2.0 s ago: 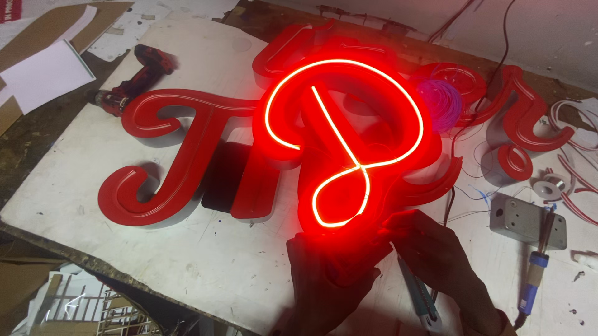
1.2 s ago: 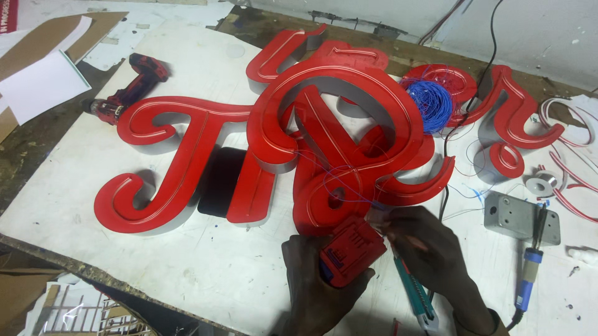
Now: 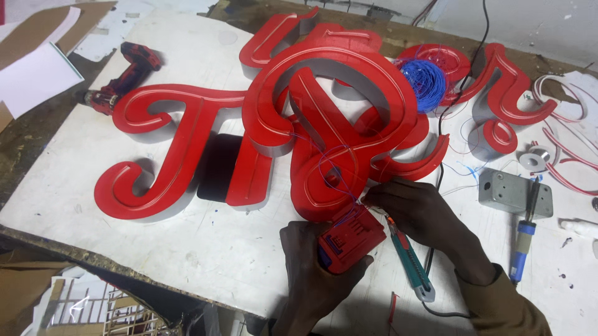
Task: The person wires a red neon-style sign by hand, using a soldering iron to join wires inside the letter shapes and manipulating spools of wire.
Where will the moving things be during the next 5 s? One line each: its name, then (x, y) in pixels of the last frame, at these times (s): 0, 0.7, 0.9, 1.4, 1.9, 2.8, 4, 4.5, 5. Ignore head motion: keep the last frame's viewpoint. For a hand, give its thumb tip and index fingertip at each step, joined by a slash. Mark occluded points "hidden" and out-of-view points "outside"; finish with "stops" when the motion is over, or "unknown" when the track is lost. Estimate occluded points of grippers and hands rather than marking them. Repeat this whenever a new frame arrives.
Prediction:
red battery pack: (350, 238) (355, 260) (379, 279) (385, 241) (413, 188) (403, 31) hidden hidden hidden
large red letter D: (329, 131) (329, 131) (329, 131) (329, 131) (329, 131) (330, 128) (342, 127) (364, 138) (366, 140)
left hand: (370, 261)/(330, 223) (364, 286)/(337, 244) (378, 303)/(364, 262) (393, 256)/(388, 214) (341, 176)/(326, 142) (290, 87)/(269, 64) (259, 64)/(252, 40) (352, 171)/(361, 128) (388, 167)/(377, 125)
right hand: (383, 206)/(365, 201) (407, 159)/(400, 150) (437, 177)/(469, 143) (383, 269)/(394, 210) (401, 217)/(436, 166) (390, 44)/(414, 21) (408, 112)/(438, 77) (433, 136)/(467, 113) (491, 127)/(513, 106)

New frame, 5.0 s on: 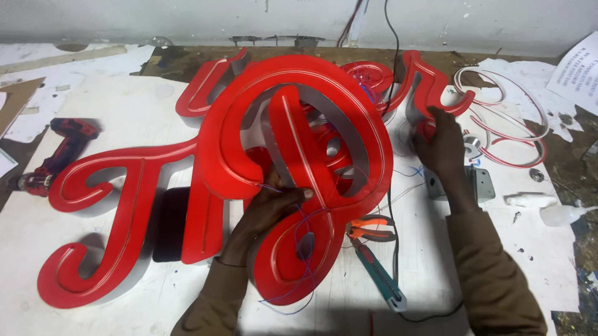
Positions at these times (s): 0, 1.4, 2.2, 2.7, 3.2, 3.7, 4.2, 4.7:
large red letter D: (301, 168) (282, 166) (277, 156) (283, 144) (293, 133) (285, 122) (260, 120) (242, 120)
small round red letter dot: (426, 133) (281, 149) (184, 51) stops
left hand: (317, 194)/(304, 154) (290, 182)/(291, 159) (285, 172)/(275, 156) (294, 157)/(285, 135) (262, 172)/(287, 162) (216, 143)/(215, 147) (208, 156)/(207, 153) (187, 136)/(205, 143)
right hand: (416, 128)/(429, 106) (291, 184)/(302, 109) (351, 162)/(344, 156) (322, 190)/(317, 170) (336, 180)/(327, 153) (328, 159)/(323, 137) (308, 148)/(299, 134) (270, 147)/(275, 126)

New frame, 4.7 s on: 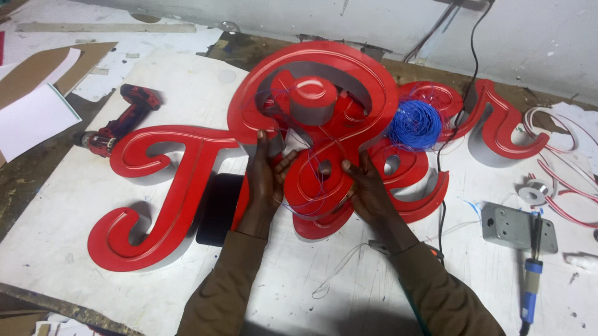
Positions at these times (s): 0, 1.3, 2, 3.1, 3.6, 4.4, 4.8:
large red letter D: (316, 123) (314, 82) (312, 95) (316, 82) (302, 71) (286, 75) (281, 81)
red sign word The: (245, 193) (271, 190) (280, 208) (284, 222) stops
red sign word iner: (406, 101) (406, 101) (406, 101) (406, 101) (403, 101) (422, 118) (453, 127)
blue wire coil: (414, 125) (414, 125) (414, 125) (414, 125) (414, 125) (453, 142) (497, 149)
red wire coil: (428, 101) (428, 101) (428, 101) (428, 101) (428, 101) (462, 115) (500, 121)
left hand: (260, 129)/(267, 137) (251, 85)/(273, 89) (252, 94)/(270, 97) (256, 80)/(275, 87) (244, 71)/(260, 78) (227, 79)/(243, 83) (225, 82)/(240, 87)
right hand: (343, 156)/(344, 135) (293, 182)/(303, 160) (314, 199)/(317, 174) (340, 177)/(347, 146) (342, 130)/(352, 115) (371, 152)/(386, 132) (411, 153)/(428, 134)

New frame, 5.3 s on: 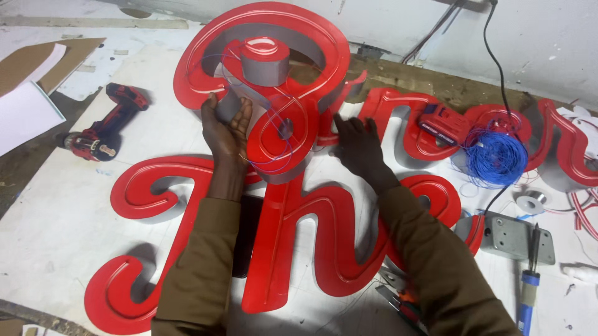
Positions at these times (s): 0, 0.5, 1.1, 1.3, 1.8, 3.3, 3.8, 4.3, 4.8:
large red letter D: (266, 88) (255, 77) (245, 85) (243, 90) (251, 92) (255, 95) stops
red sign word The: (275, 229) (275, 229) (275, 229) (275, 229) (275, 229) (287, 215) stops
red sign word iner: (447, 133) (453, 139) stops
left hand: (212, 93)/(227, 95) (207, 84)/(220, 89) (205, 84)/(217, 93) (206, 93)/(217, 101) (249, 115)/(236, 112) (313, 240)/(286, 200) (301, 238)/(272, 200) (306, 245)/(290, 209) (323, 243)/(316, 210)
right hand: (332, 151)/(335, 114) (349, 165)/(349, 132) (351, 165)/(350, 136) (350, 166)/(350, 136) (349, 166)/(350, 136) (347, 285)/(362, 234) (336, 293)/(343, 250) (352, 290)/(368, 253) (378, 263)/(401, 229)

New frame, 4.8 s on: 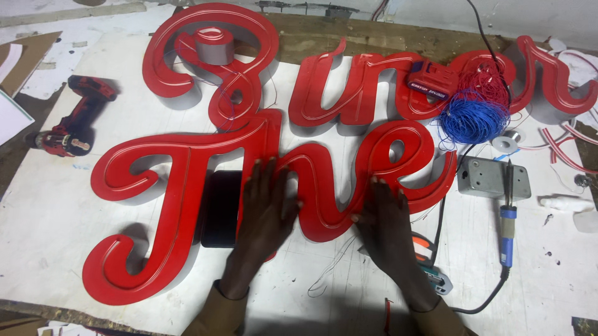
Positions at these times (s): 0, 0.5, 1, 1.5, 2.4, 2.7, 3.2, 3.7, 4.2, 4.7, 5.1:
red sign word The: (260, 179) (260, 185) (236, 180) (225, 180) stops
thin loose wire piece: (328, 271) (328, 271) (328, 271) (328, 271) (328, 271) (328, 271) (328, 271) (328, 271) (335, 258) (338, 223) (348, 206)
left hand: (299, 200)/(289, 170) (366, 221)/(360, 180) (335, 223)/(339, 188) (323, 226)/(339, 200) (324, 222)/(332, 190) (328, 218)/(334, 196) (329, 211)/(337, 194) (332, 214)/(337, 189) (320, 304)/(312, 284) (336, 233)/(348, 228) (349, 216)/(354, 210)
right hand: (354, 213)/(373, 178) (387, 213)/(387, 178) (359, 222)/(363, 191) (354, 207)/(346, 188) (354, 203)/(348, 188) (354, 204)/(349, 190) (359, 208)/(344, 188) (362, 206)/(350, 192) (360, 202)/(350, 189) (357, 201)/(351, 189) (354, 220)/(350, 205)

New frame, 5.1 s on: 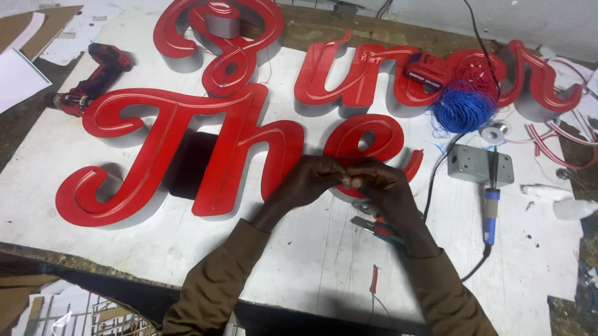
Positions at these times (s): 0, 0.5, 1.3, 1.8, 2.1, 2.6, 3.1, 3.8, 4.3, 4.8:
blue-handled soldering iron: (491, 201) (491, 201) (491, 201) (491, 201) (481, 203) (501, 146) (395, 137) (396, 151) (386, 137) (373, 142)
thin loose wire piece: (346, 177) (396, 130) (356, 163) (349, 154) (345, 154) (348, 158) (341, 157) (348, 163) (334, 152) (345, 159)
left hand: (346, 180)/(352, 175) (398, 126)/(406, 119) (344, 132)/(343, 135) (333, 133)/(333, 122) (321, 139)/(327, 144) (347, 169)/(335, 147) (314, 166)/(322, 161) (334, 168)/(331, 165) (325, 155)/(325, 147) (340, 166)/(331, 157)
right hand: (351, 182)/(348, 170) (412, 122)/(410, 131) (404, 168)/(407, 160) (482, 195)/(509, 183) (470, 204)/(499, 197) (504, 164)/(499, 151) (383, 140)/(385, 142) (376, 161)/(390, 159) (364, 152)/(378, 148) (356, 160)/(367, 151)

